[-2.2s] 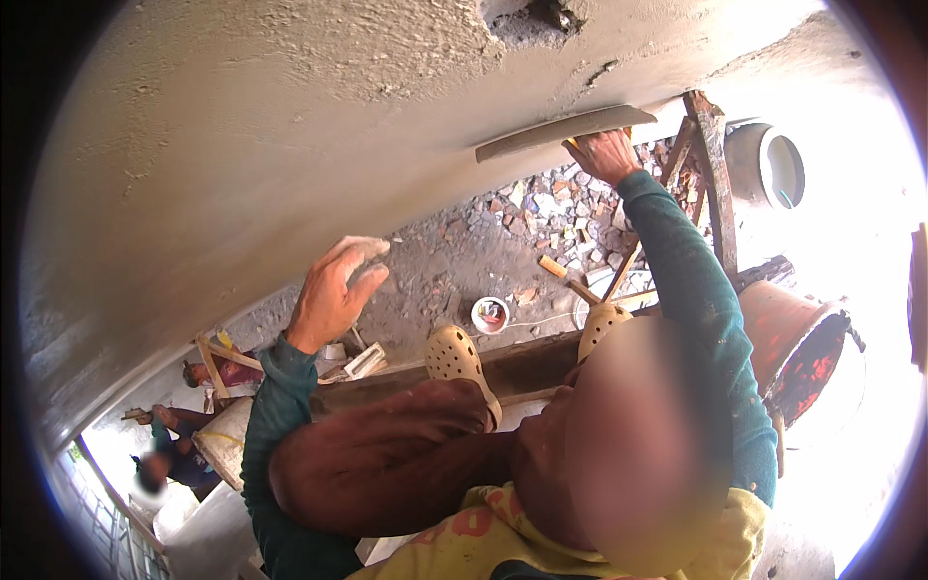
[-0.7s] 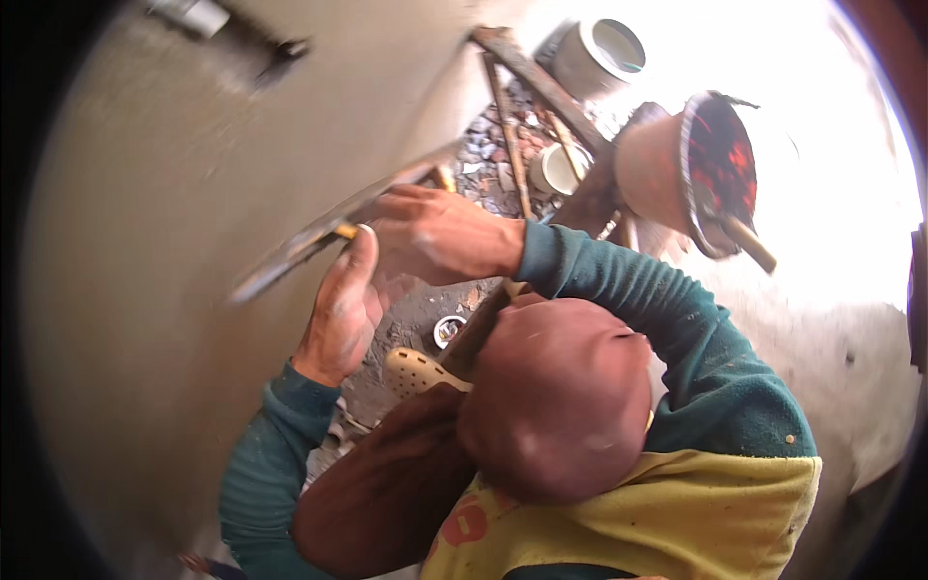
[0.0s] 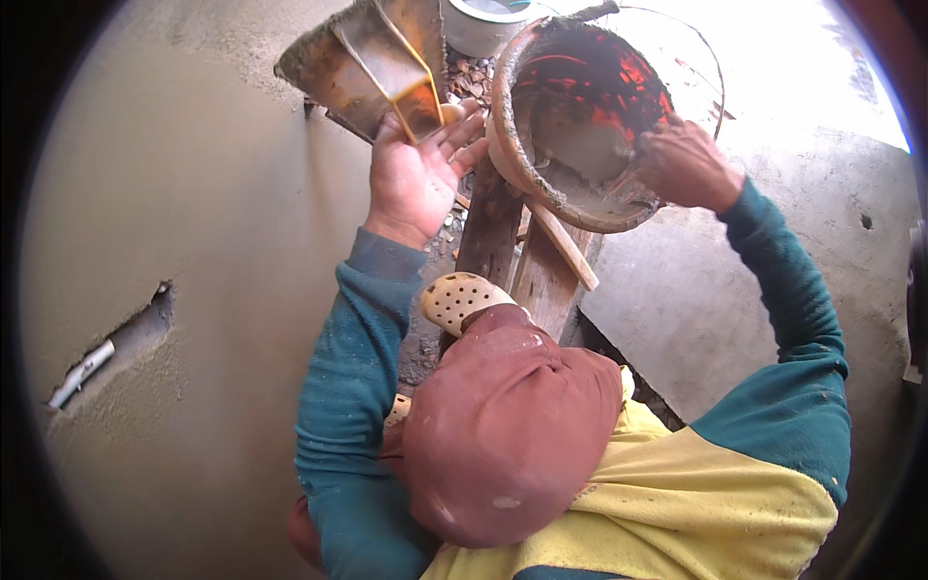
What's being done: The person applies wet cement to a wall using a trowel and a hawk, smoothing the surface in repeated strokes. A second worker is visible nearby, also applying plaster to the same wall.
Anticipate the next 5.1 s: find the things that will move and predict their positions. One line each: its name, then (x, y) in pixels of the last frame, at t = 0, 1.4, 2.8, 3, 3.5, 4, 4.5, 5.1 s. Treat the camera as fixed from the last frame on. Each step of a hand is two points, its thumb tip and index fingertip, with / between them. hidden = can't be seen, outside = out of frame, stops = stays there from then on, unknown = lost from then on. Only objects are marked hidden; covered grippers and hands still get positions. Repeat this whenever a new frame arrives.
rectangular plastering trowel with yellow handle: (374, 70) (615, 87) (456, 24) (457, 65) (462, 102) (433, 123) (305, 189) (341, 199)
pointed masonry trowel with wooden handle: (616, 157) (623, 213) (636, 163) (676, 157) (630, 101) outside (555, 45) (678, 142)
left hand: (401, 104)/(450, 98) (571, 124)/(581, 124) (456, 59)/(475, 57) (433, 84)/(452, 93) (491, 143)/(496, 127) (427, 152)/(425, 106) (292, 206)/(293, 158) (392, 208)/(367, 184)
right hand: (638, 169)/(638, 160) (668, 256)/(660, 236) (719, 260)/(674, 224) (757, 278)/(705, 231) (707, 310)/(705, 200) (621, 130)/(596, 47) (599, 149)/(601, 116) (694, 166)/(699, 155)

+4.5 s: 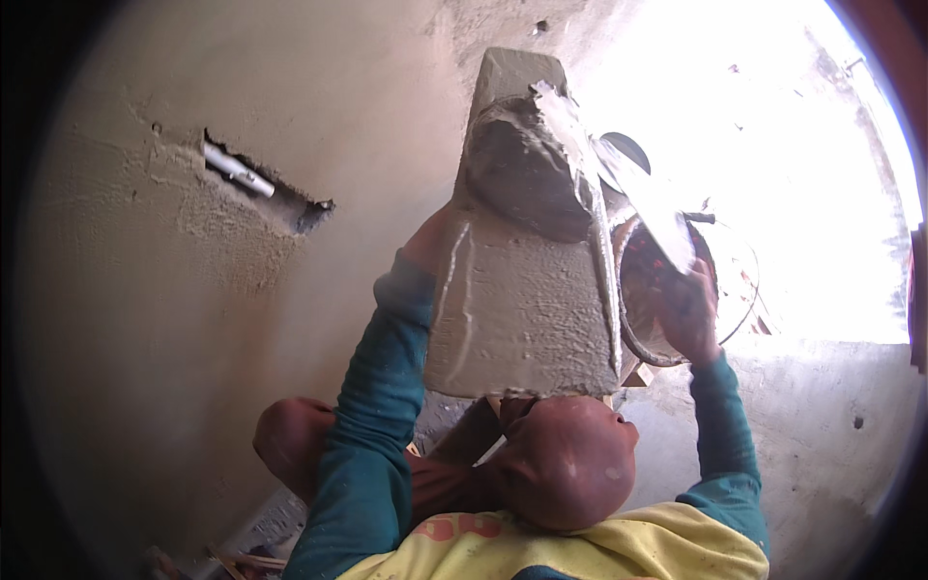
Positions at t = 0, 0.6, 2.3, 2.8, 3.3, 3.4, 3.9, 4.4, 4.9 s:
rectangular plastering trowel with yellow handle: (525, 225) (484, 253) (122, 199) (248, 62) outside (430, 65) (324, 284) (131, 353) (284, 213)
pointed masonry trowel with wooden handle: (660, 225) (707, 319) hidden hidden hidden (690, 313) stops
left hand: (514, 227)/(527, 206) (513, 279)/(507, 254) (61, 250)/(97, 183) (183, 343)/(215, 358) (231, 429)/(228, 423) (225, 442)/(221, 436) (205, 446)/(205, 443) (154, 491)/(165, 474) (156, 469)/(160, 444)
right hand: (659, 296)/(668, 275) (714, 333)/(719, 328) (124, 197)/(93, 184) unknown

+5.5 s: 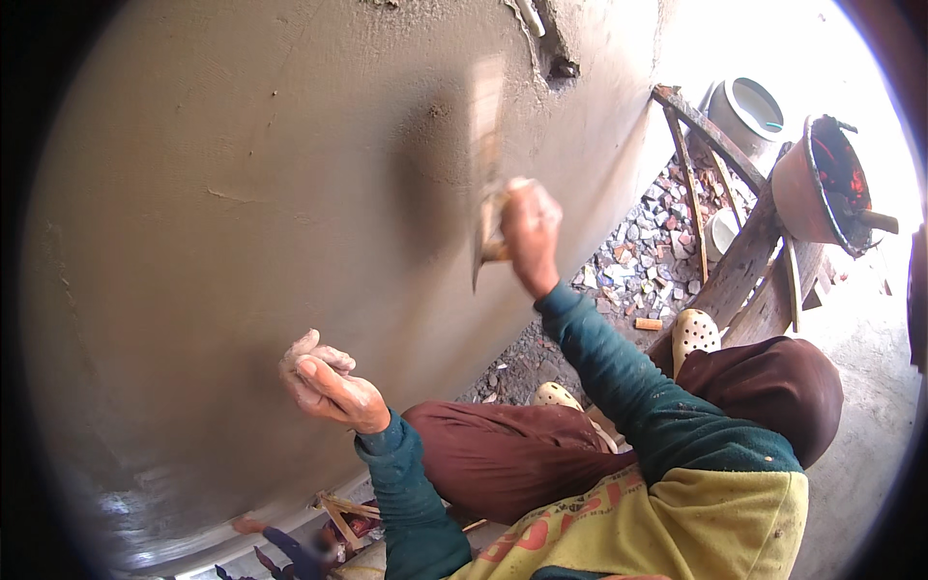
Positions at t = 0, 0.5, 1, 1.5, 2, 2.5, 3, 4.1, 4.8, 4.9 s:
rectangular plastering trowel with yellow handle: (487, 171) (492, 90) outside (241, 196) outside outside outside (335, 103) (483, 171) (400, 255)
left hand: (295, 362)/(317, 333) (305, 352)/(326, 335) (323, 319)/(303, 312) (302, 330)/(292, 320) (309, 327)/(302, 316) (313, 323)/(311, 314) (314, 323)/(317, 314) (288, 370)/(295, 351) (285, 423)/(288, 387) (286, 425)/(290, 388)
right hand: (512, 185)/(505, 195) (522, 103)/(513, 130) outside (282, 173)/(334, 166) outside/(488, 27) outside outside (399, 150)/(408, 130) (503, 195)/(505, 202) (441, 263)/(449, 260)

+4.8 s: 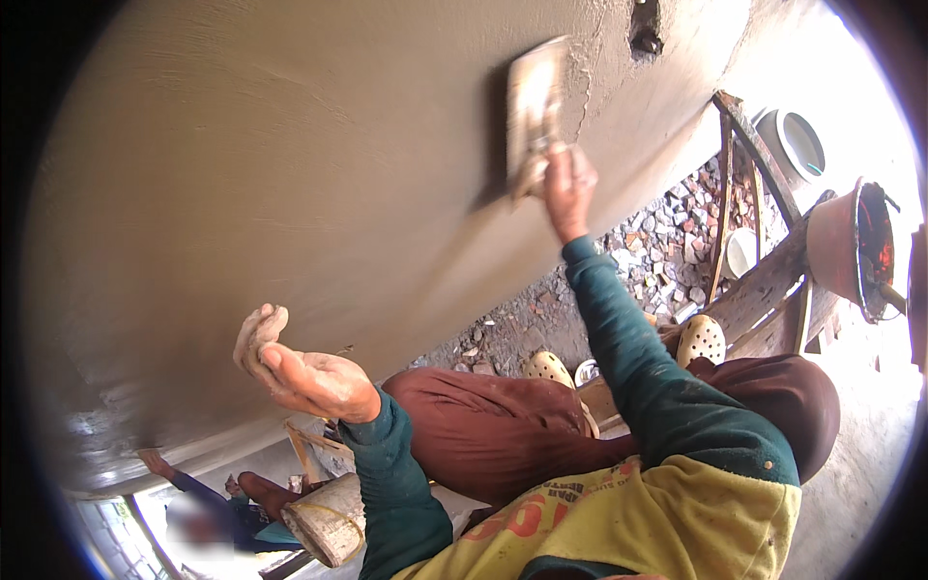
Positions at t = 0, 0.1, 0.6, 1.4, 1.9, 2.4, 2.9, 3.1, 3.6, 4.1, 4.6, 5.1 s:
rectangular plastering trowel with yellow handle: (535, 119) (428, 184) (566, 176) (600, 87) (510, 160) (622, 134) (464, 86) (384, 175) (644, 130) (635, 118) (623, 164) (643, 82)
left hand: (270, 353)/(280, 309) (271, 354)/(281, 311) (270, 344)/(286, 301) (283, 317)/(306, 276) (291, 314)/(300, 269) (272, 326)/(294, 286) (271, 325)/(303, 290) (268, 318)/(300, 286) (282, 311)/(314, 279) (314, 265)/(341, 239) (311, 292)/(335, 256) (301, 282)/(339, 258)
right hand: (551, 149)/(550, 156) (471, 202)/(479, 201) (580, 183)/(565, 195) (632, 116)/(624, 124) (552, 166)/(555, 160) (634, 141)/(625, 156) (525, 130)/(516, 138) (478, 182)/(476, 186) (655, 135)/(647, 150) (646, 129)/(621, 127) (631, 167)/(625, 176) (691, 62)/(667, 66)

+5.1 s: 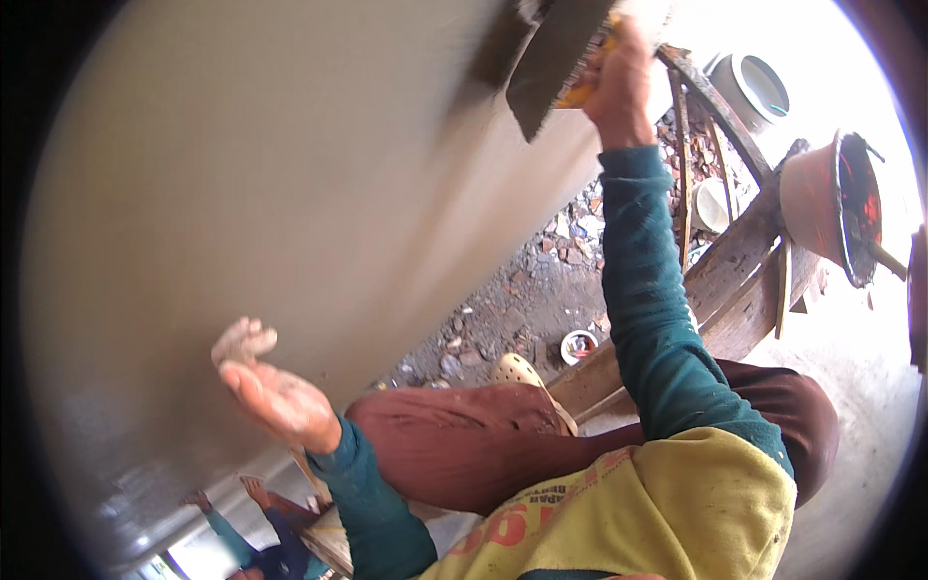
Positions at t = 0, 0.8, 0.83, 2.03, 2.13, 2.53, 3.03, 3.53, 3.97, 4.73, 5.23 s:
rectangular plastering trowel with yellow handle: (563, 55) (422, 191) (401, 198) (277, 168) (256, 216) (493, 227) (370, 189) (483, 127) (476, 225) (503, 212) (524, 203)
left hand: (229, 378)/(259, 340) (220, 459)/(240, 417) (219, 460)/(238, 417) (228, 449)/(235, 402) (225, 454)/(230, 405) (224, 491)/(227, 436) (217, 483)/(211, 428) (207, 489)/(187, 438) (224, 511)/(199, 459) (220, 499)/(202, 457) (230, 525)/(208, 484)
right hand: (617, 21)/(589, 31) (443, 205)/(430, 222) (426, 209)/(414, 228) (354, 157)/(351, 183) (345, 196)/(346, 203) (501, 225)/(490, 236) (443, 160)/(399, 203) (501, 233)/(500, 225) (484, 233)/(488, 219) (529, 105)/(495, 54) (525, 213)/(522, 200)

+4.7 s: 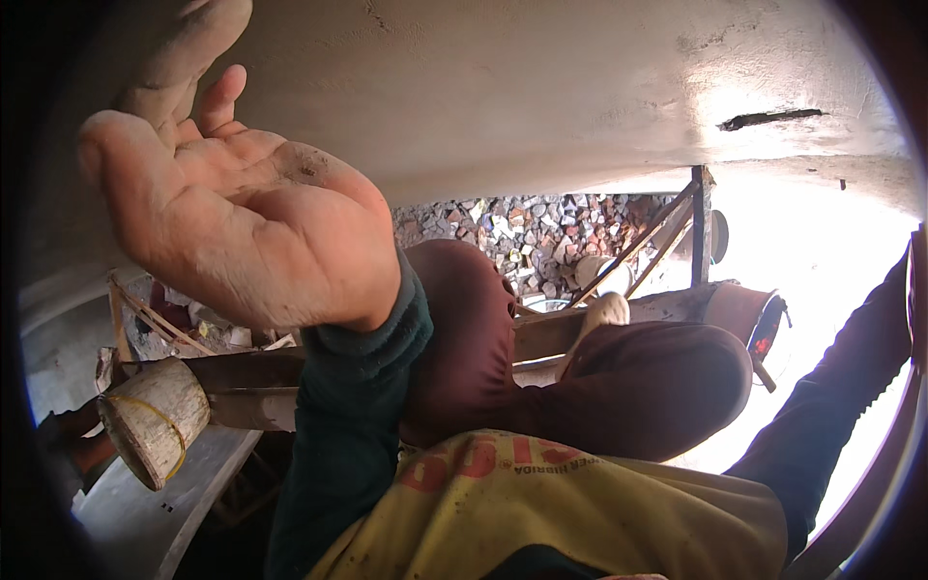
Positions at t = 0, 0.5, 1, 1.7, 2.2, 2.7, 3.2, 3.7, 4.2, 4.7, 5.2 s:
rectangular plastering trowel with yellow handle: (548, 161) (571, 168) (565, 149) (801, 63) (582, 160) (751, 52) (532, 137) (509, 0) hidden (493, 6) (505, 126)
left hand: (88, 205)/(156, 58) (61, 321)/(74, 169) unknown
right hand: (754, 162)/(765, 140) (568, 175)/(570, 166) (567, 164)/(571, 156) (728, 144)/(731, 122) (581, 170)/(589, 162) (725, 124)/(728, 101) (555, 156)/(555, 143) (574, 76)/(556, 47) (761, 5)/outside (502, 76)/(501, 88) (529, 153)/(527, 138)

